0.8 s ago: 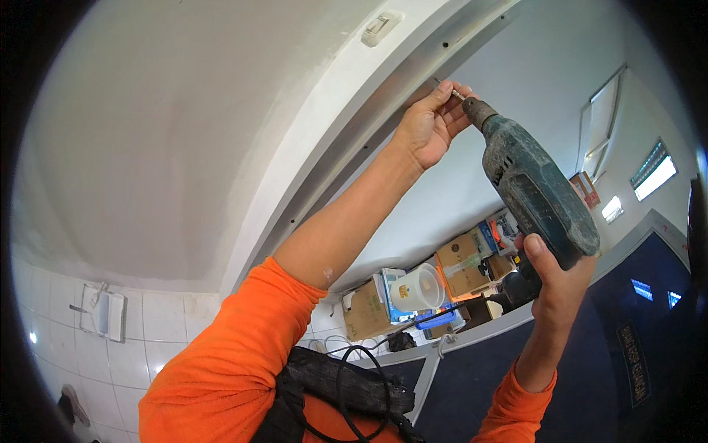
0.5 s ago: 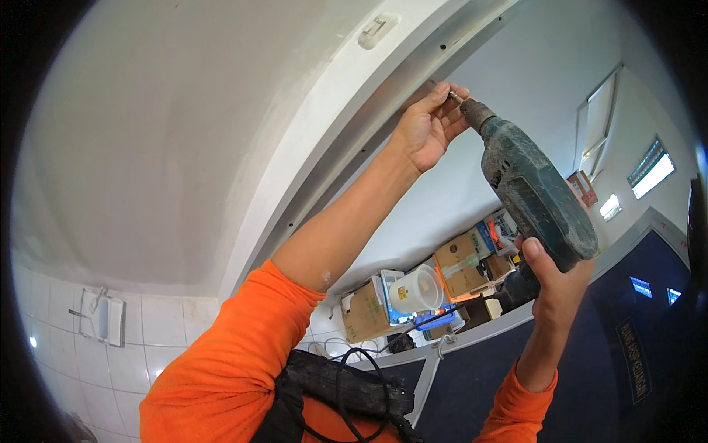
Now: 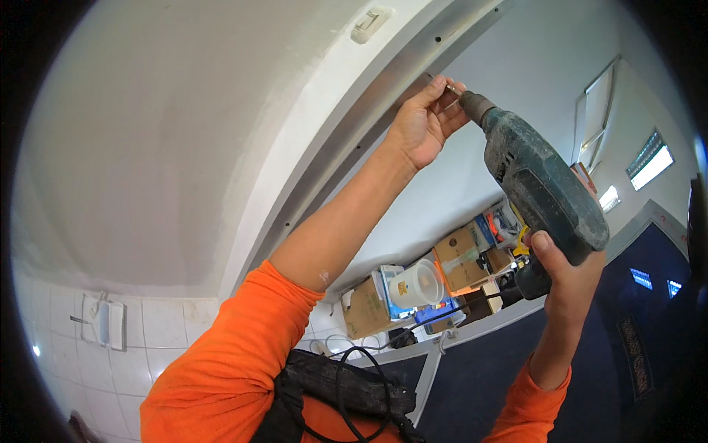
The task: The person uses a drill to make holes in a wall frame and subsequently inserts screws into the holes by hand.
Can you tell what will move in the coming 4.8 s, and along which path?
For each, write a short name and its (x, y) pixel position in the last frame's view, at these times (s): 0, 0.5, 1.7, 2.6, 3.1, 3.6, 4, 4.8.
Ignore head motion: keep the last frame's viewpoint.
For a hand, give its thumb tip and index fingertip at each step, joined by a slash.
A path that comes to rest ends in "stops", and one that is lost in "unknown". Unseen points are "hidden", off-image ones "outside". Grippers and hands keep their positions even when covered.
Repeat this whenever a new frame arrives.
teal corded electric drill: (542, 186) (552, 177) (515, 203) (536, 189) (542, 190) (545, 186) (546, 186) (539, 195)
left hand: (439, 77)/(450, 82) (440, 78)/(449, 83) (435, 70)/(454, 75) (437, 72)/(454, 80) (443, 73)/(460, 82) (443, 72)/(458, 77) (444, 72)/(459, 78) (444, 106)/(460, 119)
right hand: (536, 235)/(566, 184) (555, 225)/(572, 175) (505, 256)/(539, 217) (537, 239)/(560, 196) (538, 240)/(569, 192) (541, 241)/(577, 191) (540, 238)/(577, 185) (529, 248)/(572, 195)

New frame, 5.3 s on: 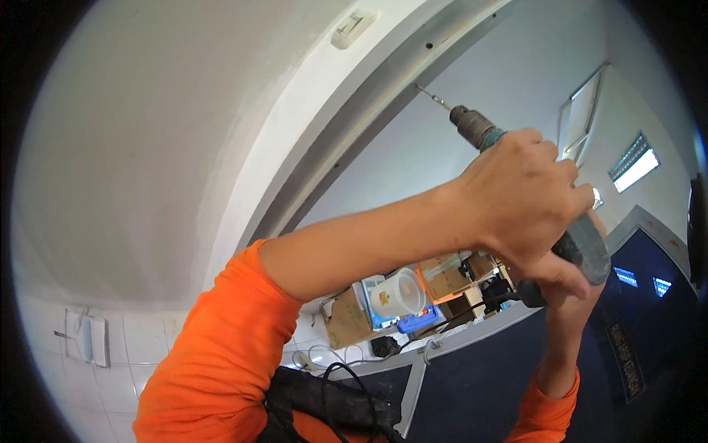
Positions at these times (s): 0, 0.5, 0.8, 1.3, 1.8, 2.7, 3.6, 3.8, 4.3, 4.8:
teal corded electric drill: (540, 202) (543, 201) (546, 201) (547, 203) (546, 205) (553, 200) (558, 199) (557, 195) (541, 190) (533, 186)
left hand: (567, 293)/(557, 201) (568, 296)/(539, 192) (568, 300)/(533, 196) (572, 303)/(543, 191) (570, 296)/(542, 194) (568, 299)/(547, 191) (565, 290)/(552, 190) (564, 285)/(547, 186) (562, 280)/(547, 182) (552, 269)/(536, 179)
right hand: (537, 271)/(570, 220) (544, 263)/(557, 234) (547, 271)/(558, 244) (546, 266)/(562, 239) (547, 259)/(559, 238) (557, 270)/(570, 246) (565, 278)/(581, 252) (564, 275)/(583, 246) (546, 264)/(573, 228) (525, 241)/(561, 186)

